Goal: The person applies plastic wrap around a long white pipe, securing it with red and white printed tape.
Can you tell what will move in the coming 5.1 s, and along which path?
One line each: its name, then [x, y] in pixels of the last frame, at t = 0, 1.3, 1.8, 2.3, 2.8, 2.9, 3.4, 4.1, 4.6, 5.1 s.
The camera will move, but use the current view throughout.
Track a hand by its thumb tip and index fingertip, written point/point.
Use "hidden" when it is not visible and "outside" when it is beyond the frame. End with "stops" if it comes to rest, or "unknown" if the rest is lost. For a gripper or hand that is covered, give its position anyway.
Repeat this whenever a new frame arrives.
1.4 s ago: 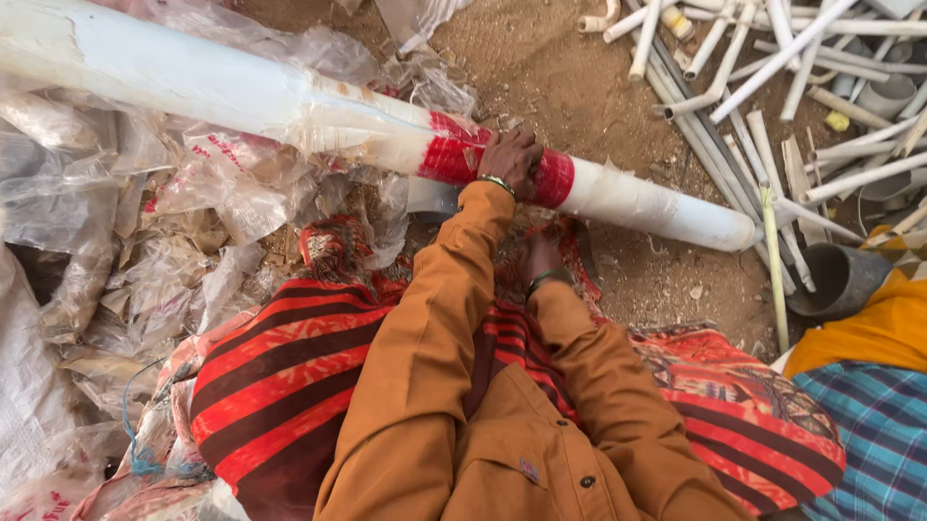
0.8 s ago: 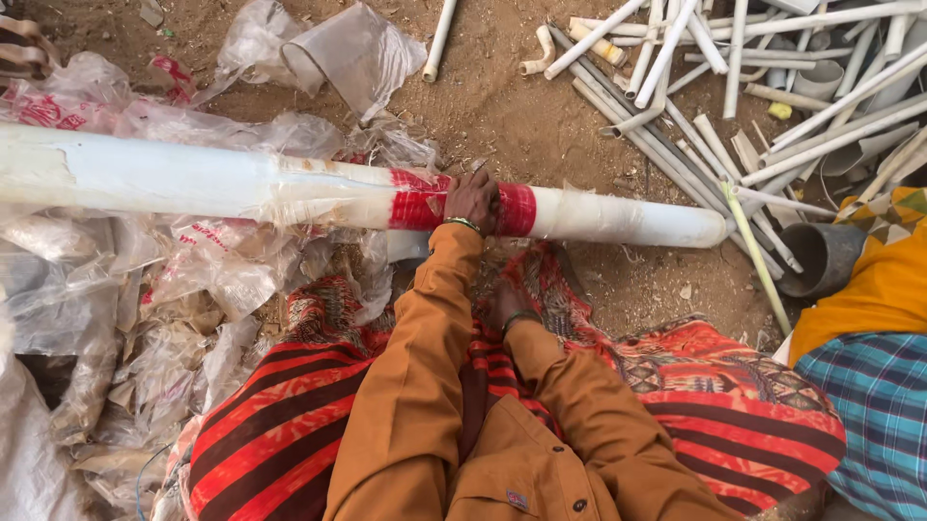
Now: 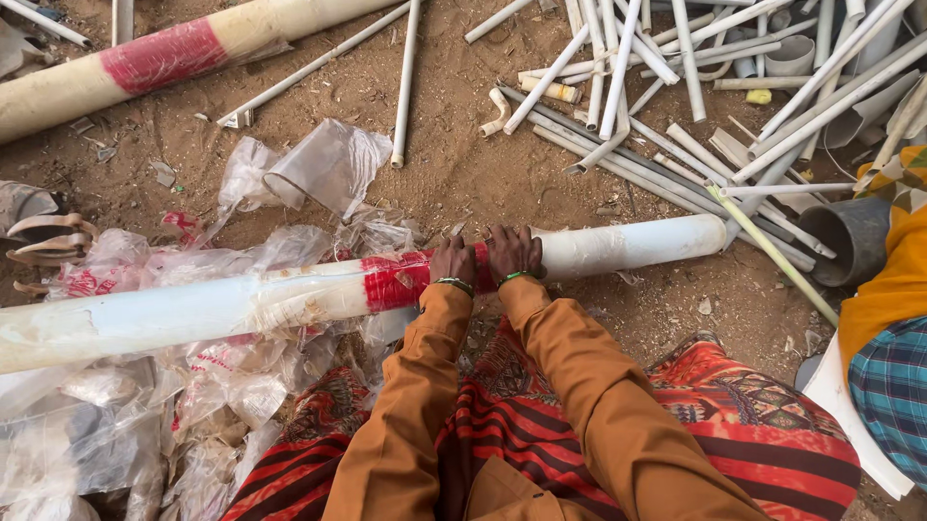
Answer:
long white pipe with red printed wrap: [369, 285] [418, 282] [437, 275] [439, 284] [426, 278] [420, 280] [421, 284] [406, 278] [415, 290] [421, 286]
small knife with brown handle: hidden [545, 272] [544, 257] [538, 262] [523, 255] [524, 257] [524, 260] [529, 251] [539, 264] [535, 262]
left hand: [470, 259]/[468, 258] [464, 278]/[457, 265] [459, 303]/[458, 298] [403, 302]/[411, 280] [412, 290]/[412, 285] [415, 299]/[414, 295] [435, 324]/[418, 306] [359, 325]/[355, 318] [384, 311]/[375, 311] [384, 290]/[387, 292]
right hand: [492, 245]/[496, 238] [488, 235]/[498, 239] [491, 232]/[496, 231] [485, 242]/[488, 235] [467, 236]/[471, 235] [468, 233]/[471, 230] [470, 241]/[469, 235] [474, 232]/[476, 231] [481, 239]/[488, 228] [475, 240]/[487, 239]

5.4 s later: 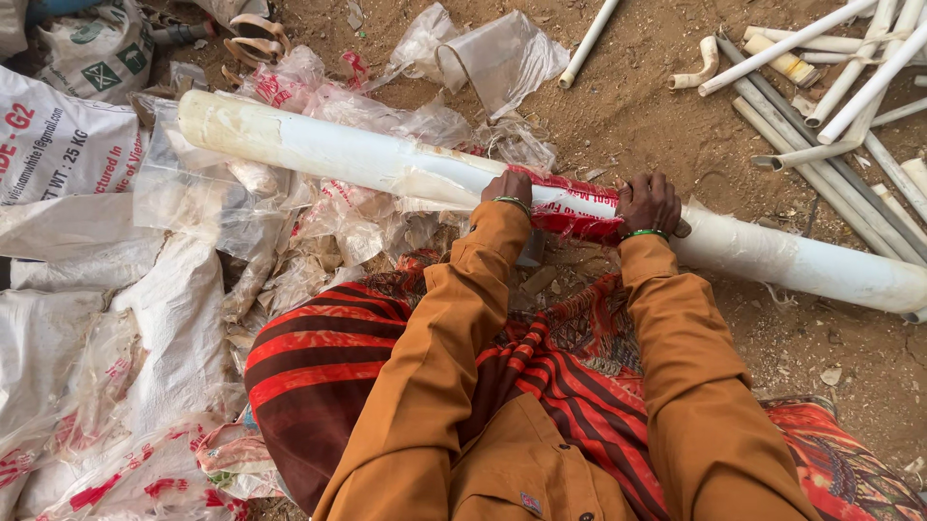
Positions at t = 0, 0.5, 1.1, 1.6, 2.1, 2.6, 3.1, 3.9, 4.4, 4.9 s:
long white pipe with red printed wrap: [550, 201] [531, 200] [501, 185] [500, 176] [498, 184] [501, 185] [512, 192] [492, 181] [486, 181] [496, 176]
small knife with brown handle: [679, 227] [562, 185] [583, 183] [601, 181] [635, 188] [666, 193] [688, 201] [727, 214] [731, 219] hidden
left hand: [518, 190]/[518, 193] [540, 212]/[525, 207] [530, 208]/[527, 199] [531, 204]/[530, 194] [532, 211]/[532, 200] [564, 208]/[550, 202] [564, 221]/[558, 207] [549, 221]/[560, 207] stops
right hand: [621, 184]/[636, 187] [575, 186]/[566, 178] [555, 192]/[549, 191] [615, 185]/[610, 191] [557, 207]/[562, 196] [667, 201]/[672, 196] [589, 205]/[576, 195] [651, 213]/[650, 207] [657, 214]/[650, 212] [595, 197]/[594, 203]

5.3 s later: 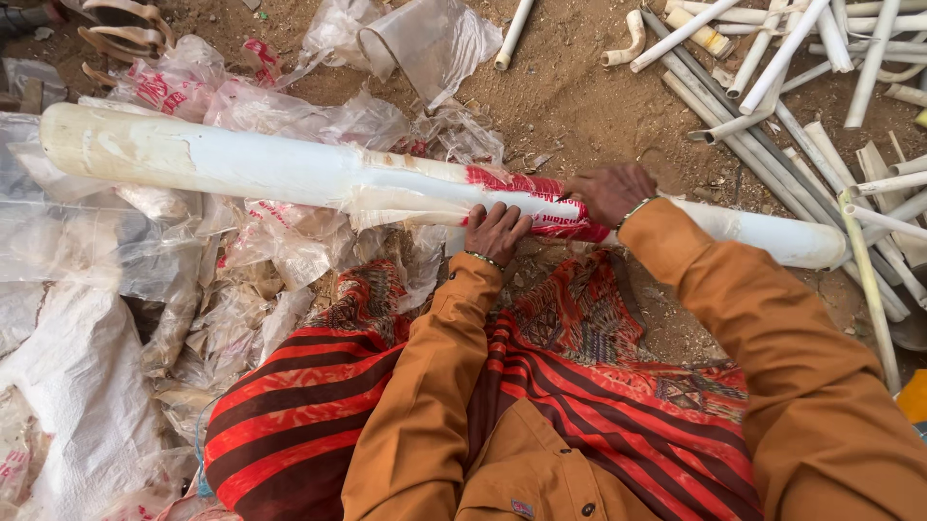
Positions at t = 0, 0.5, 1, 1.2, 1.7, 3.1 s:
long white pipe with red printed wrap: [442, 191] [436, 190] [437, 191] [441, 191] [480, 197] [525, 202]
left hand: [506, 236]/[522, 219] [505, 243]/[521, 216] [505, 239]/[525, 219] [506, 244]/[525, 219] [513, 224]/[518, 212] [504, 195]/[500, 195]
right hand: [585, 189]/[569, 195] [574, 197]/[567, 201] [575, 198]/[565, 199] [582, 200]/[574, 201] [589, 186]/[596, 196] [581, 182]/[581, 189]

